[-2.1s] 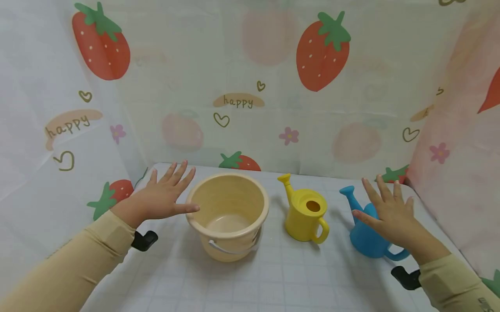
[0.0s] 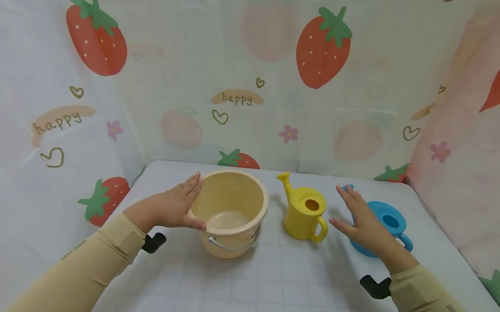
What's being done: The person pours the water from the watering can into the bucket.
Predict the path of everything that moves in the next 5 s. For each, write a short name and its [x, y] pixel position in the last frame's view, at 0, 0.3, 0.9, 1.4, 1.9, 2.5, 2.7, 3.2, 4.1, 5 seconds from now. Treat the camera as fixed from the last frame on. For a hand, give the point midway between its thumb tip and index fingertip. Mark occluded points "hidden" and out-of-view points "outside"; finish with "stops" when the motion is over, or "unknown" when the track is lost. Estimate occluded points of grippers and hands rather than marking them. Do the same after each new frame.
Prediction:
yellow watering can: [303, 214] [303, 214] [303, 214] [303, 214] [303, 214] [306, 216] [308, 217] [312, 218] [323, 200] [322, 188]
right hand: [323, 200] [319, 203] [321, 207] [313, 218] [309, 221] [313, 219] [318, 218] [324, 217] [342, 198] [344, 181]

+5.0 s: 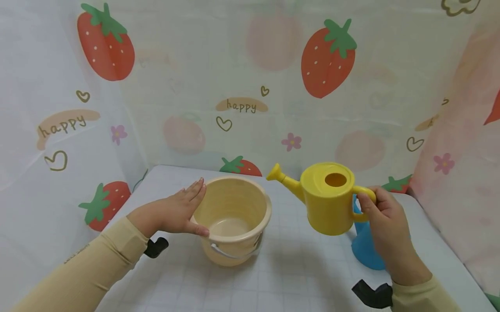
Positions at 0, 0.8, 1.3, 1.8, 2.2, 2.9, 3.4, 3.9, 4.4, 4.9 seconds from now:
yellow watering can: [327, 198] [311, 196] [309, 194] [309, 191] [308, 191] [308, 191] [307, 190] [305, 189] stops
right hand: [349, 192] [325, 183] [320, 181] [319, 177] [317, 175] [315, 175] [313, 175] [312, 173] stops

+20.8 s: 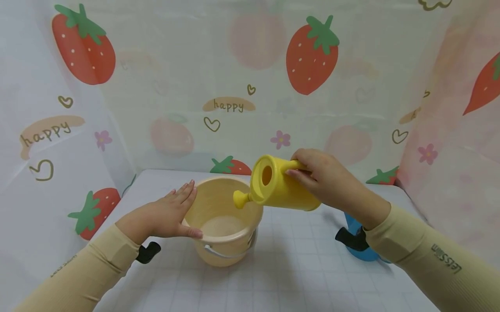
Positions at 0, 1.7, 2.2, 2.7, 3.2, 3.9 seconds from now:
yellow watering can: [284, 184] [282, 181] [281, 181] [277, 182] [276, 180] [272, 181]
right hand: [283, 173] [278, 172] [276, 173] [272, 175] stops

